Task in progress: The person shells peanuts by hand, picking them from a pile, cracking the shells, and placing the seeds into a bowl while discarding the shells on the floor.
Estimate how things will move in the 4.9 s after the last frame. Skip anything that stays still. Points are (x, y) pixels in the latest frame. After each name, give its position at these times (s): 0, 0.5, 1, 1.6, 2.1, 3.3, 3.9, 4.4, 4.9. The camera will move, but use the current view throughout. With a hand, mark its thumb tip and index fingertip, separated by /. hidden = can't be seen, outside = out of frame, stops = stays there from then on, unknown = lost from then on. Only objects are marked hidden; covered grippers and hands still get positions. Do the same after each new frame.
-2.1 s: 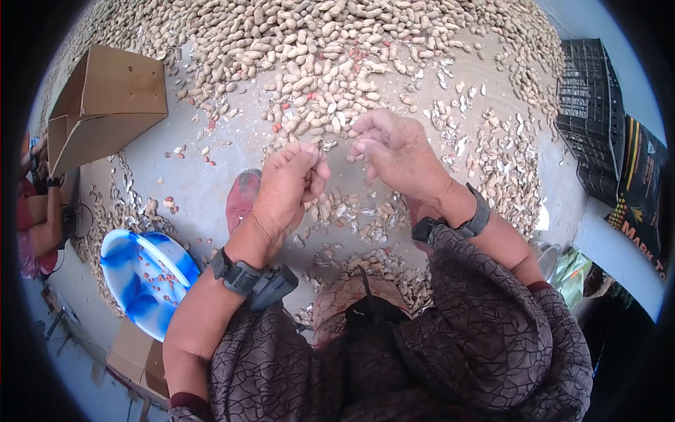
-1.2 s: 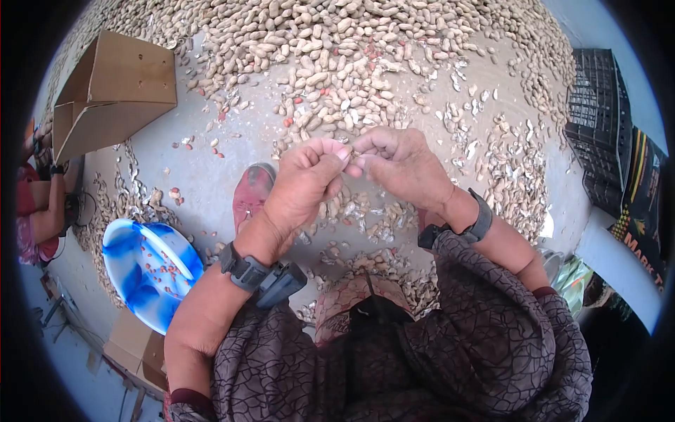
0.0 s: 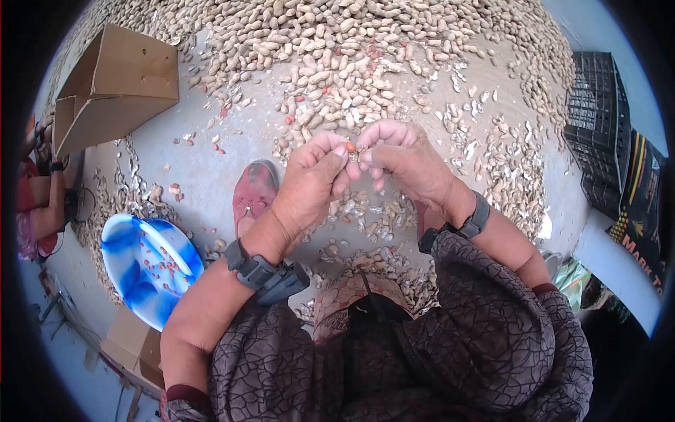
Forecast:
left hand: (344, 149)/(354, 150) (318, 154)/(323, 158) (329, 121)/(337, 111) (330, 121)/(333, 117) (332, 122)/(334, 114) (328, 126)/(327, 119) (336, 134)/(342, 137) (318, 116)/(319, 118) (339, 134)/(351, 140)
right hand: (366, 153)/(360, 151) (368, 200)/(367, 200) (389, 165)/(391, 166) (418, 156)/(420, 159) (407, 182)/(410, 180) (415, 177)/(414, 173) (398, 182)/(393, 177) (389, 136)/(376, 123) (412, 146)/(408, 140)

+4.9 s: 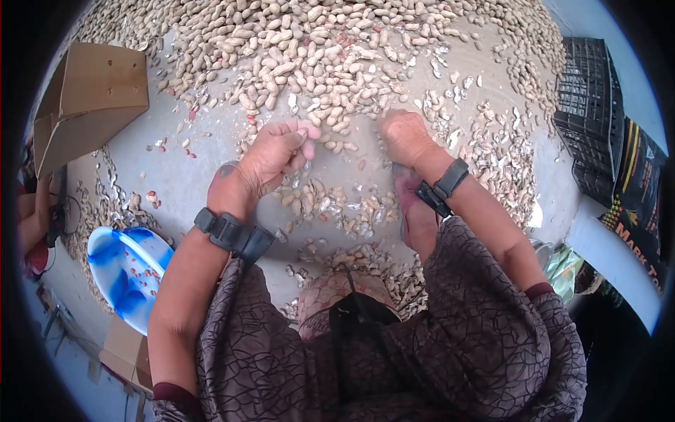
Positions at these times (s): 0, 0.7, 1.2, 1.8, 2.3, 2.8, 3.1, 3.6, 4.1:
peanut pod: hidden (337, 155) (336, 135) (364, 129) (371, 125) (338, 118) (328, 125) (326, 125) (333, 138)
left hand: (306, 131)/(319, 137) (337, 157)/(349, 162) (335, 140)/(348, 132) (357, 144)/(376, 128) (377, 145)/(395, 147) (337, 120)/(353, 110) (329, 126)/(341, 113) (311, 116)/(333, 119) (323, 133)/(338, 142)
right hand: (389, 137)/(385, 132) (341, 158)/(347, 157) (348, 137)/(349, 109) (353, 138)/(331, 126) (354, 134)/(337, 132) (345, 123)/(328, 132) (339, 118)/(331, 134) (332, 130)/(329, 134) (340, 136)/(348, 136)

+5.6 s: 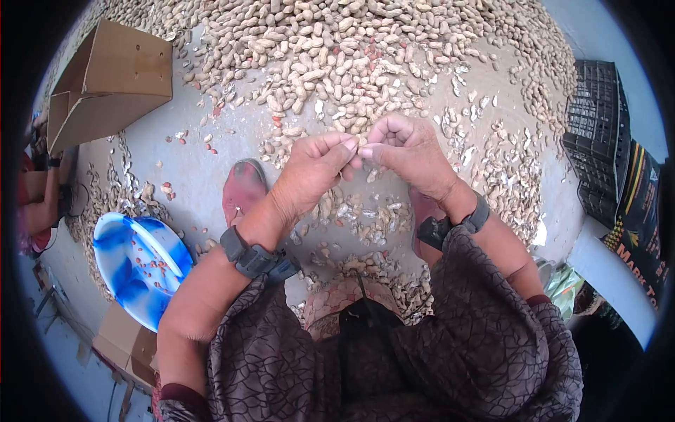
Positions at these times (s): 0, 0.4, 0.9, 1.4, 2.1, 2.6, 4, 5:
peanut pod: (361, 145) (371, 130) (378, 144) (379, 142) (386, 139) (366, 136) (372, 134) hidden
left hand: (355, 142)/(366, 147) (365, 128)/(376, 137) (375, 150)/(389, 140) (381, 154)/(397, 137) (387, 145)/(407, 141) (366, 136)/(380, 128) (367, 130)/(369, 134) (362, 133)/(371, 150)
right hand: (366, 151)/(371, 147) (375, 139)/(378, 125) (374, 151)/(350, 140) (371, 152)/(345, 144) (384, 142)/(359, 146) (375, 133)/(362, 140) (381, 133)/(374, 137) (362, 171)/(361, 169)

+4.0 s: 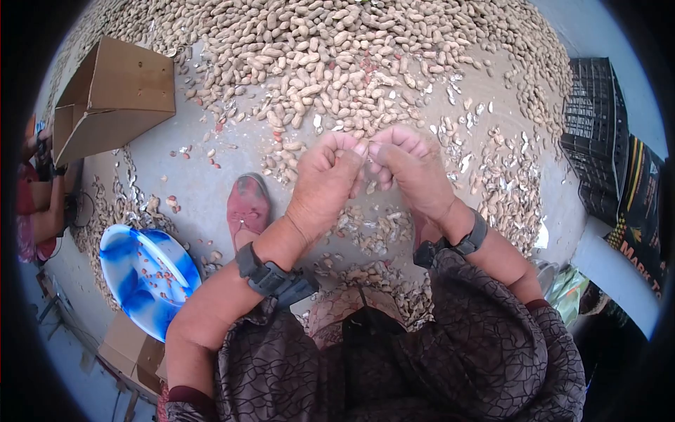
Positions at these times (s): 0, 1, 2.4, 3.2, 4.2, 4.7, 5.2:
peanut pod: (366, 148) hidden (351, 168) hidden hidden hidden hidden
peanut pod: hidden hidden hidden hidden (366, 166) (376, 164) (380, 160)
left hand: (361, 144)/(364, 147) (357, 147)/(366, 163) (346, 167)/(360, 166) (316, 154)/(330, 152) (357, 167)/(367, 167) (367, 161)/(389, 161) (377, 169)/(391, 158)
right hand: (375, 146)/(369, 151) (357, 184)/(356, 182) (366, 177)/(356, 165) (369, 172)/(365, 160) (367, 177)/(382, 180) (383, 170)/(363, 147) (373, 171)/(349, 161)

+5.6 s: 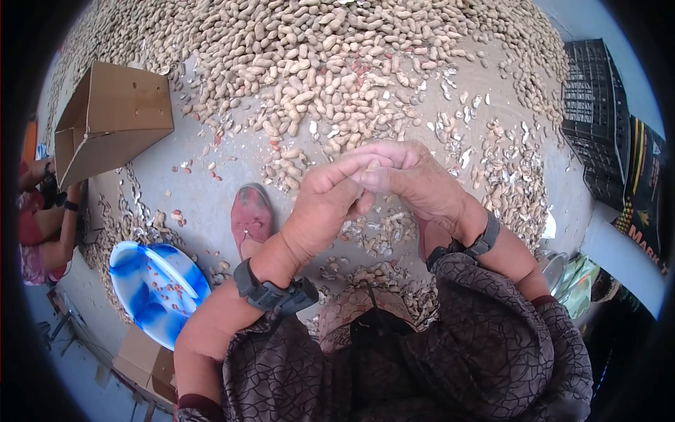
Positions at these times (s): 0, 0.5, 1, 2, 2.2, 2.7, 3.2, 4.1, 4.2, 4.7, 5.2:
peanut pod: (373, 166) (372, 168) (378, 166) (375, 156) (374, 154) (351, 152) (350, 181) (338, 173) (335, 169) (341, 163) (328, 141)
peanut pod: hidden hidden hidden hidden hidden hidden hidden (348, 141) (352, 140) (351, 152) (367, 121)
left hand: (370, 179)/(384, 163) (377, 175)/(393, 191) (374, 177)/(394, 158) (373, 174)/(398, 159) (368, 167)/(386, 146) (346, 160)/(361, 139) (348, 184)/(363, 178) (330, 176)/(341, 177) (327, 171)/(337, 171) (334, 162)/(346, 162) (322, 144)/(338, 135)
right hand: (367, 175)/(342, 171) (373, 171)/(349, 169) (378, 181)/(342, 164) (385, 162)/(352, 162) (379, 159)/(352, 161) (367, 145)/(357, 154) (370, 164)/(364, 157) (363, 148)/(359, 141) (355, 152)/(350, 150) (350, 153)/(342, 158) (374, 119)/(353, 120)

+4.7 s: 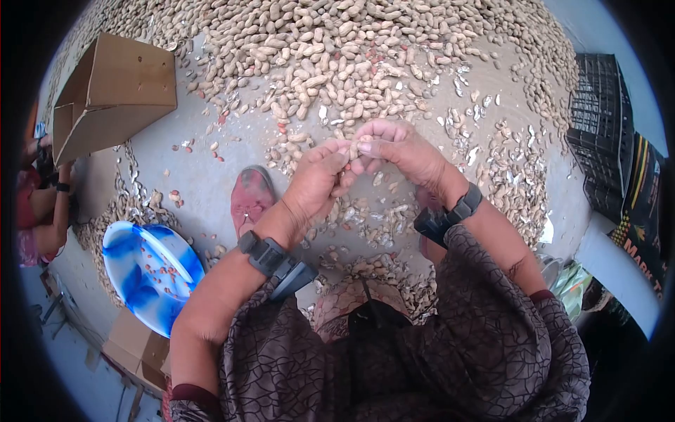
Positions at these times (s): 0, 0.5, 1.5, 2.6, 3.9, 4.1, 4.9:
peanut pod: (353, 150) (345, 125) (553, 49) hidden hidden hidden hidden
peanut pod: (365, 139) (388, 108) (540, 64) hidden hidden hidden hidden
left hand: (346, 148)/(358, 149) (339, 127)/(355, 120) (539, 52)/(591, 126) unknown
right hand: (364, 140)/(355, 145) (396, 107)/(373, 106) (594, 43)/outside unknown

